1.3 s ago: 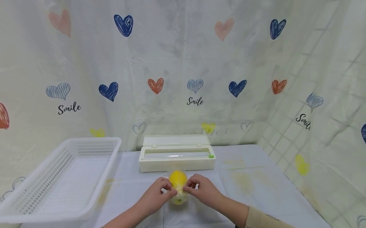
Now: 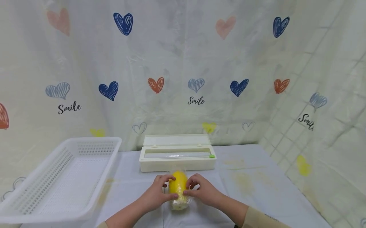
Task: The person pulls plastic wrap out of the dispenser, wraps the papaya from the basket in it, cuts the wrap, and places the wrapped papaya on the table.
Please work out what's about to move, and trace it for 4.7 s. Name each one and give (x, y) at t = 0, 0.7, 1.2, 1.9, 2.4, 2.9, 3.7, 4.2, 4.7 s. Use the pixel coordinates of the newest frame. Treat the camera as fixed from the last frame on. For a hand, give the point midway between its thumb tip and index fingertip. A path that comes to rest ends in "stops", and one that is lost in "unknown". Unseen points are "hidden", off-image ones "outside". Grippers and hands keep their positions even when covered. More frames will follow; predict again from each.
left hand: (182, 189) (179, 188) (179, 191) (180, 192) (173, 184) (173, 188) (172, 183) (171, 180) (176, 188)
right hand: (190, 191) (190, 193) (189, 178) (185, 179) (192, 182) (193, 181) (190, 182) (188, 184) (189, 180)

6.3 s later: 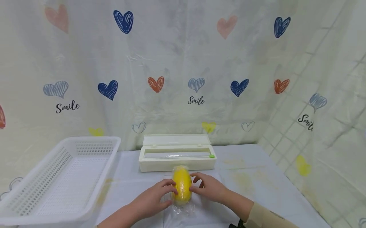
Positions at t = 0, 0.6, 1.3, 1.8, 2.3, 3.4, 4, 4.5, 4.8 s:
left hand: (180, 200) (180, 206) (180, 199) (182, 196) (184, 194) (182, 187) (184, 183) (189, 181) (189, 183)
right hand: (194, 184) (198, 202) (195, 198) (191, 194) (191, 195) (192, 188) (191, 181) stops

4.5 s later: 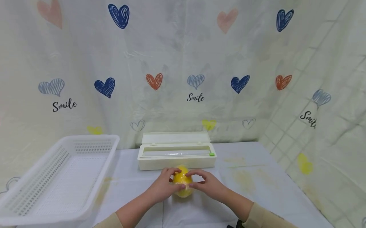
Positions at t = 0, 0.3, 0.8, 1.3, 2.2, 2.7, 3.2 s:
left hand: (188, 180) (189, 182) (185, 184) (185, 185) (184, 184) (178, 180) (177, 180)

